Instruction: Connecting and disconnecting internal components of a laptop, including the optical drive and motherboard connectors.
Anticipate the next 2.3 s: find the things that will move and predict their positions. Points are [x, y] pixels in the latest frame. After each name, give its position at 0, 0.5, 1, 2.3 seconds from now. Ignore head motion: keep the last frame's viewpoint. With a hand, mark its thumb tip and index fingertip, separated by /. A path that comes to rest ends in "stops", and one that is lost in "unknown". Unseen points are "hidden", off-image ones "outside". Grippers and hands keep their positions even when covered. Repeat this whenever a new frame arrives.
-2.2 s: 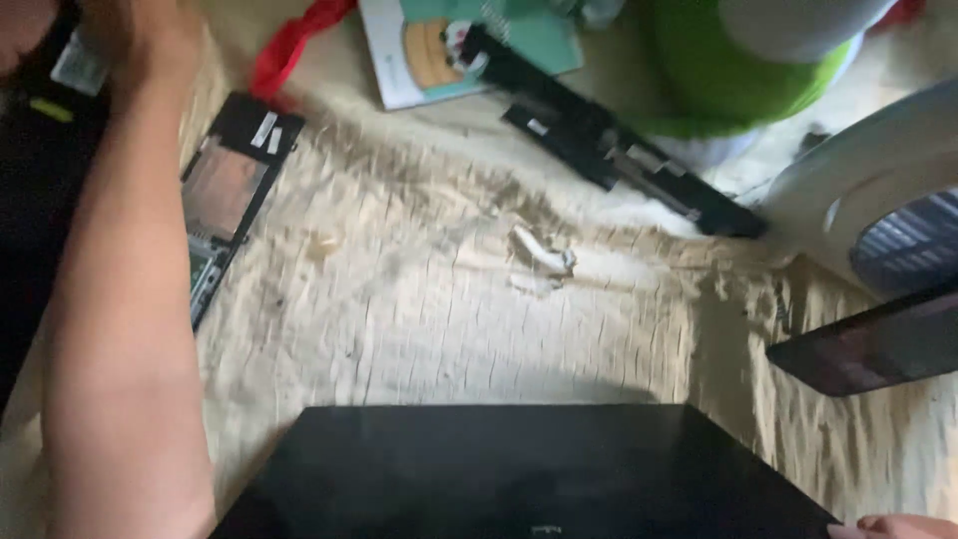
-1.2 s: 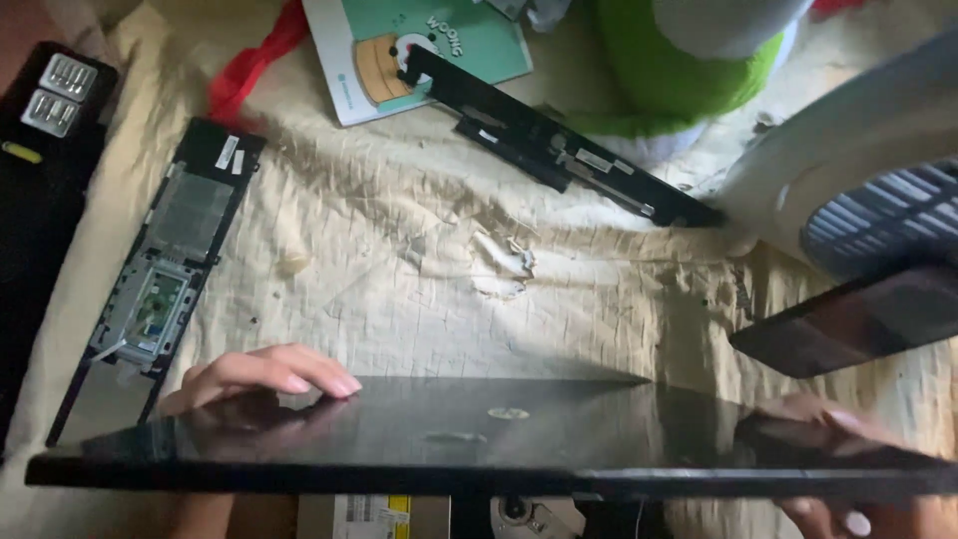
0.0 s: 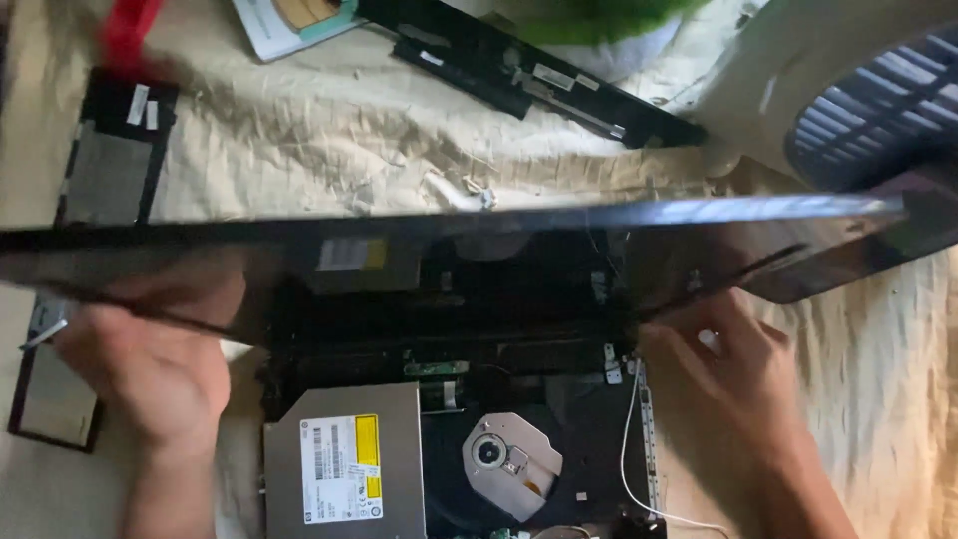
black HP laptop: [457, 352] [431, 321] [430, 325] [444, 337]
white precision screwdriver: [708, 340] hidden hidden [690, 325]
left hand: [104, 311]/[129, 276] [126, 250]/[142, 308] [123, 282]/[151, 287] [271, 352]/[263, 336]
right hand: [657, 332]/[668, 348] [615, 388]/[651, 364] [623, 378]/[667, 306] [648, 307]/[690, 344]

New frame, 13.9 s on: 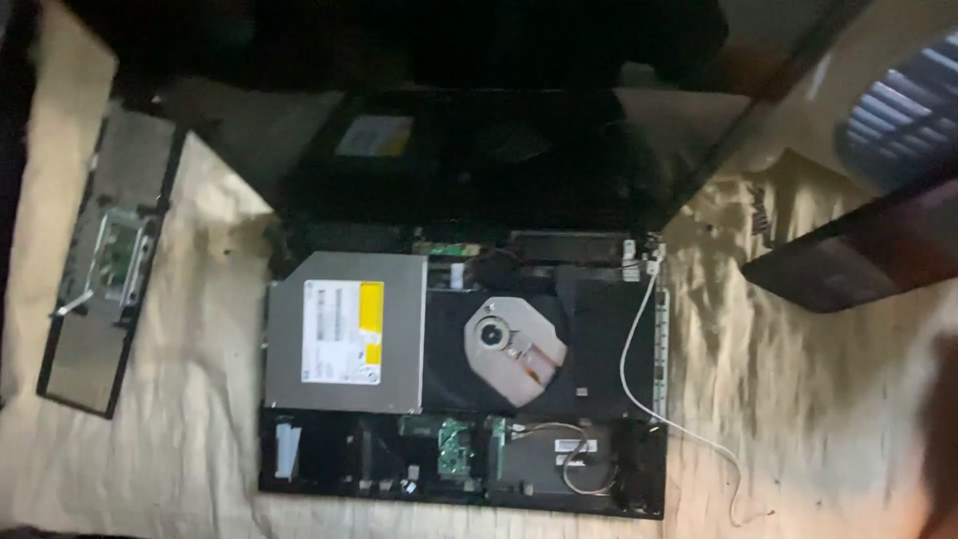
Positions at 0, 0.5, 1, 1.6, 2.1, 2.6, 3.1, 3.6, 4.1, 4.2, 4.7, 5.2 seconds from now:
white precision screwdriver: hidden hidden [518, 171] [469, 238] [454, 241] [529, 222] [430, 197] [431, 192] [440, 183] [443, 182] [493, 200] hidden

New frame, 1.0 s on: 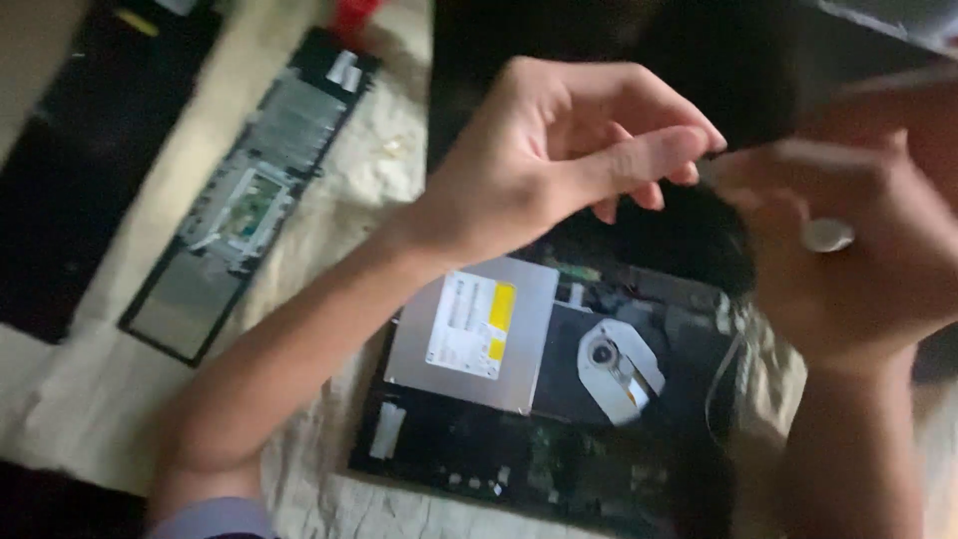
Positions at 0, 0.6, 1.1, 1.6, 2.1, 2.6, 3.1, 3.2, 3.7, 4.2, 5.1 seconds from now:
white precision screwdriver: [808, 228] [750, 268] [754, 267] [907, 263] [799, 231] [779, 228] [786, 223] [790, 223] [858, 243] hidden hidden
tiny screw: hidden hidden hidden hidden [685, 167] [683, 167] [683, 173] [686, 173] [721, 181] hidden hidden
left hand: [690, 168]/[713, 157] [690, 201]/[705, 191] [668, 203]/[675, 206] [662, 139]/[677, 154] [665, 157]/[686, 161] [668, 162]/[688, 168] [675, 172]/[679, 175] [679, 171]/[679, 176] [546, 5]/[643, 63] [519, 366]/[502, 350] [498, 366]/[507, 332]
right hand: [751, 150]/[733, 177] [710, 182]/[715, 178] [687, 218]/[702, 191] [842, 223]/[836, 224] [715, 207]/[750, 188] [701, 211]/[739, 181] [714, 215]/[737, 178] [716, 213]/[737, 179] [787, 223]/[869, 207] [533, 433]/[564, 422] [507, 429]/[528, 417]

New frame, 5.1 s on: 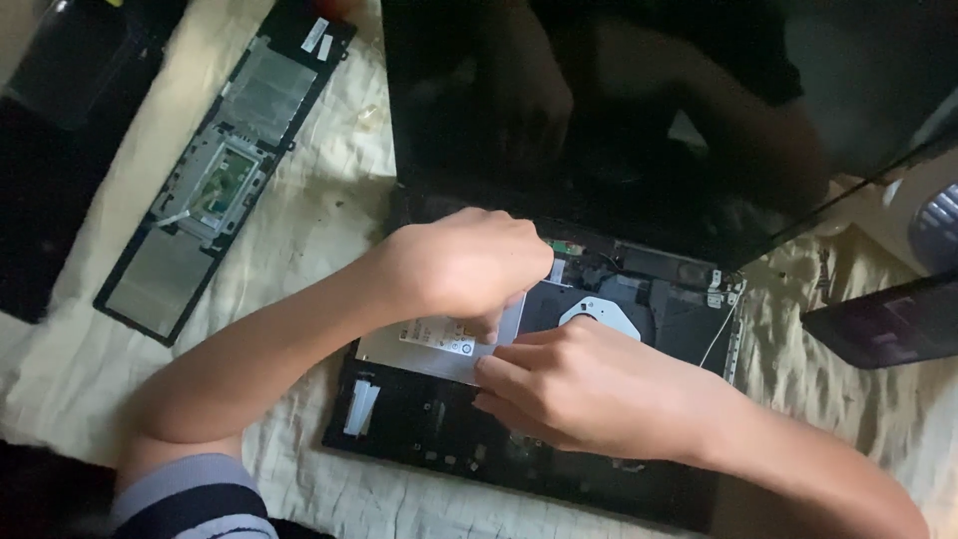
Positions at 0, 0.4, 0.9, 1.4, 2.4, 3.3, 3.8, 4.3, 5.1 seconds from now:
left hand: [480, 341]/[490, 306] [475, 339]/[482, 310] [481, 336]/[483, 314] [497, 408]/[518, 392] [501, 398]/[517, 397] [495, 428]/[537, 388] [498, 402]/[517, 399] [497, 396]/[503, 405] [498, 388]/[516, 403]
right hand: [482, 403]/[503, 390] [482, 411]/[523, 398] [448, 436]/[556, 425] [455, 427]/[539, 369] [524, 457]/[498, 416] [513, 411]/[520, 413] [526, 432]/[503, 402] [498, 414]/[497, 388] [502, 413]/[503, 386]

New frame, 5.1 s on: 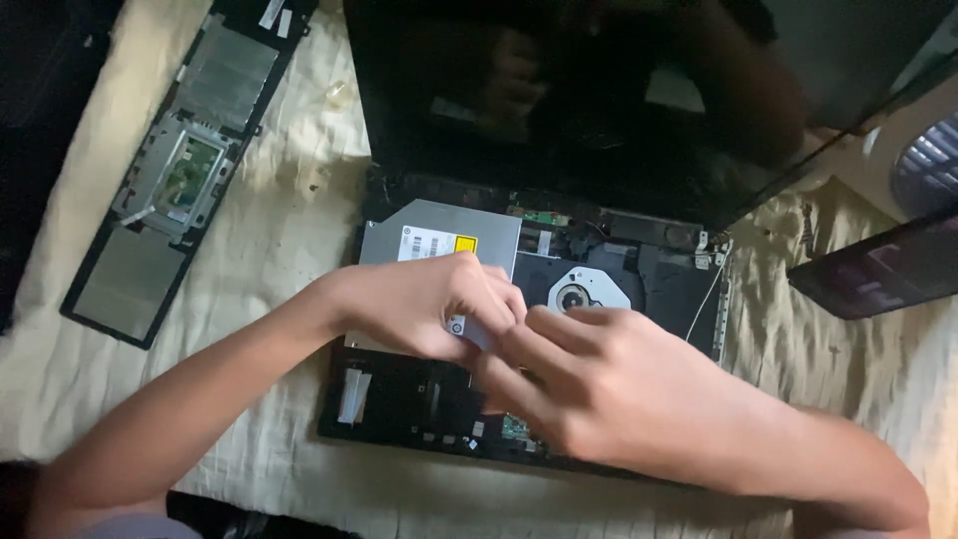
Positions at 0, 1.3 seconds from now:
left hand: [487, 367]/[505, 380] [495, 387]/[507, 369]
right hand: [491, 390]/[490, 363] [500, 412]/[533, 414]

